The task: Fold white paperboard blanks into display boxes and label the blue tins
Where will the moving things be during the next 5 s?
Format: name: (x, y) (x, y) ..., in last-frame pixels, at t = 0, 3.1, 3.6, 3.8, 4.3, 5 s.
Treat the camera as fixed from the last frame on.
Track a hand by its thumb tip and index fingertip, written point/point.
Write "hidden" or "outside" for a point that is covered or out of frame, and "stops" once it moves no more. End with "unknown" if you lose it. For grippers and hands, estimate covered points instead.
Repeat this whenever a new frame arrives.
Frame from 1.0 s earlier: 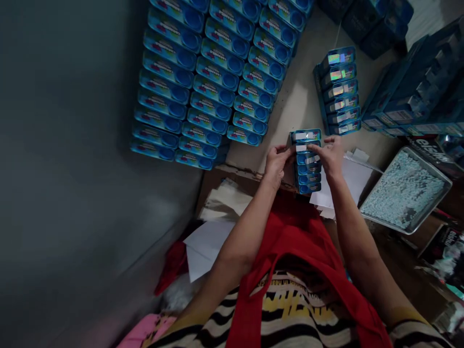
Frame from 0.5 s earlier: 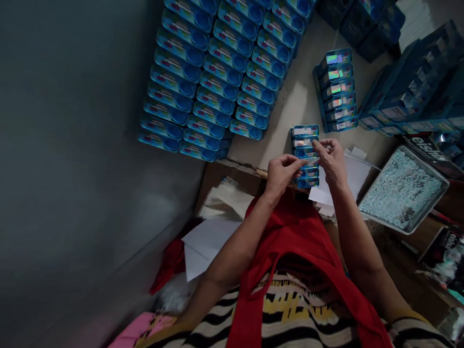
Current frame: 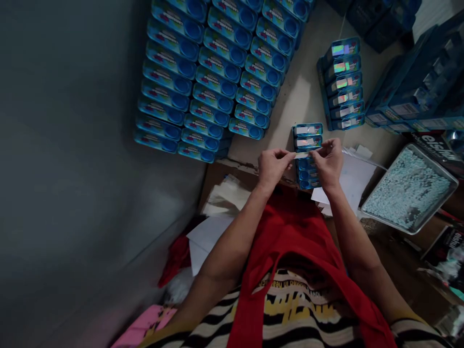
used sticker backing sheet: (352, 180) (314, 206) (183, 274) hidden hidden hidden
holographic sticker strip: (304, 155) (384, 80) stops
left hand: (296, 152)/(293, 157) (283, 205)/(276, 200) (180, 281)/(179, 286) unknown
right hand: (311, 151)/(322, 146) (357, 205)/(358, 199) (355, 174)/(375, 160) (353, 177)/(370, 165) (347, 174)/(355, 166) (342, 164)/(351, 159)

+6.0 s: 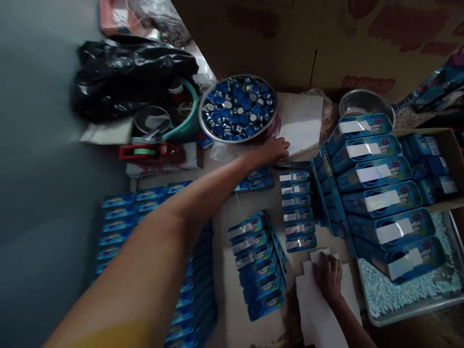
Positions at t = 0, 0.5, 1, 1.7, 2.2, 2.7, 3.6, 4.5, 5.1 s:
holographic sticker sheet: (299, 126) (287, 47) (242, 244) (277, 288) (301, 279) outside outside outside outside
left hand: (281, 162)/(283, 160) (247, 114)/(249, 123) (257, 332)/(271, 322) outside/(336, 343) (273, 289)/(249, 284) (273, 335)/(263, 327) outside (317, 314)/(314, 309) (303, 320)/(304, 314)
right hand: (316, 266)/(321, 253) (317, 263)/(322, 256) (325, 288)/(303, 277) (344, 283)/(337, 274) (351, 288)/(349, 279) (331, 341)/(328, 306) outside (329, 337)/(331, 337) (320, 313)/(322, 310)

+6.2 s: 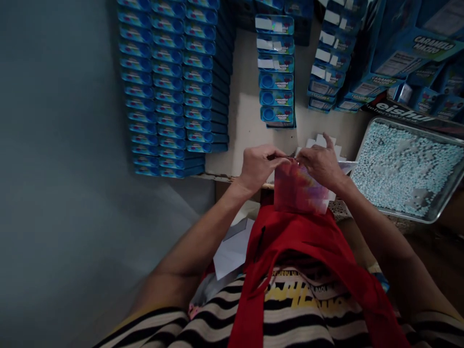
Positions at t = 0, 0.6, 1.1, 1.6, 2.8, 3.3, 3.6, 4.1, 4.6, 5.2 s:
holographic sticker sheet: (303, 186) (311, 183) (306, 175) (305, 174) (299, 166) stops
holographic sticker strip: hidden hidden hidden hidden (257, 76) (264, 76) (275, 82) (273, 78) stops
holographic sticker strip: hidden hidden hidden hidden hidden hidden hidden (269, 96) (259, 94) (273, 98)
left hand: (288, 157)/(287, 157) (289, 147)/(285, 149) (283, 143)/(279, 152) (280, 142)/(274, 150) (246, 66)/(243, 80) (253, 66)/(249, 78) (265, 82)/(260, 92) (254, 86)/(264, 98) (251, 89)/(246, 101) (263, 91)/(257, 104)
right hand: (298, 157)/(296, 162) (303, 147)/(302, 150) (285, 153)/(279, 147) (286, 164)/(277, 154) (269, 69)/(275, 84) (274, 69)/(281, 82) (280, 76)/(300, 76) (266, 34)/(292, 56) (274, 89)/(292, 84) (282, 93)/(295, 80)

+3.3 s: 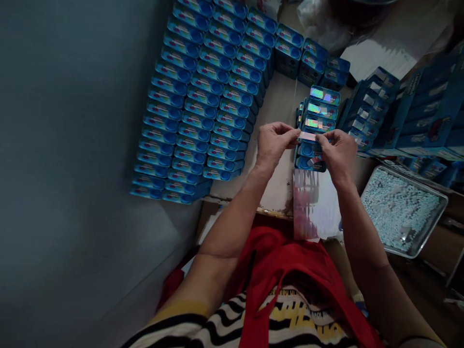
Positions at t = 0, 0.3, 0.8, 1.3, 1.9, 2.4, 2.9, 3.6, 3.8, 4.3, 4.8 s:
holographic sticker strip: hidden hidden (326, 166) (308, 154) (311, 151) stops
holographic sticker strip: hidden hidden hidden hidden hidden hidden hidden (305, 188) (309, 202) (305, 188) (305, 163)
left hand: (304, 129)/(295, 133) (304, 135)/(295, 139) (323, 165)/(314, 161) (304, 151)/(293, 155) (304, 145)/(292, 149) (301, 180)/(299, 174) (299, 177)/(299, 179) unknown
right hand: (320, 132)/(321, 140) (320, 135)/(336, 138) (339, 130)/(346, 137) (321, 151)/(336, 151) (319, 148)/(333, 142) (327, 187)/(328, 184) (311, 184)/(307, 175) (310, 194)/(310, 195) (315, 204)/(318, 207) (310, 190)/(313, 192) (316, 160)/(316, 166)

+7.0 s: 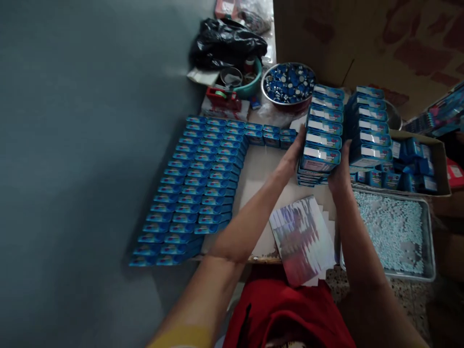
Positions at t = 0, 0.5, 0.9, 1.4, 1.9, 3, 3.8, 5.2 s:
display box of blue tins: (323, 130) (319, 149) (317, 161) stops
holographic sticker sheet: (301, 240) (301, 240) (301, 240) (280, 229) (260, 205) (250, 217) stops
white paperboard blank: hidden hidden hidden (315, 241) (308, 240) (308, 258) (311, 255) (293, 246)

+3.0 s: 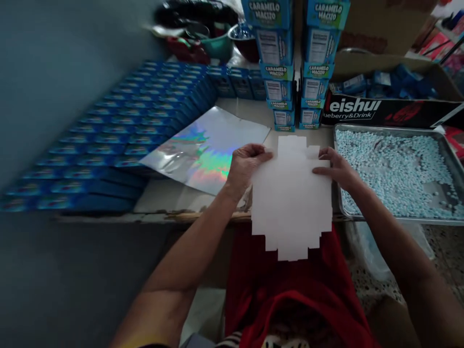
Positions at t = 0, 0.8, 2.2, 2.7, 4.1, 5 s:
white paperboard blank: (291, 198) (301, 208) (274, 201) (291, 184) (300, 219) (306, 233)
left hand: (270, 152)/(262, 149) (283, 164)/(283, 163) (249, 179)/(238, 171) (258, 174)/(259, 174) (289, 194)/(281, 180) (287, 204)/(289, 184)
right hand: (312, 169)/(316, 157) (303, 166)/(300, 168) (308, 173)/(308, 172) (294, 157)/(305, 149) (308, 194)/(308, 179) (296, 193)/(297, 191)

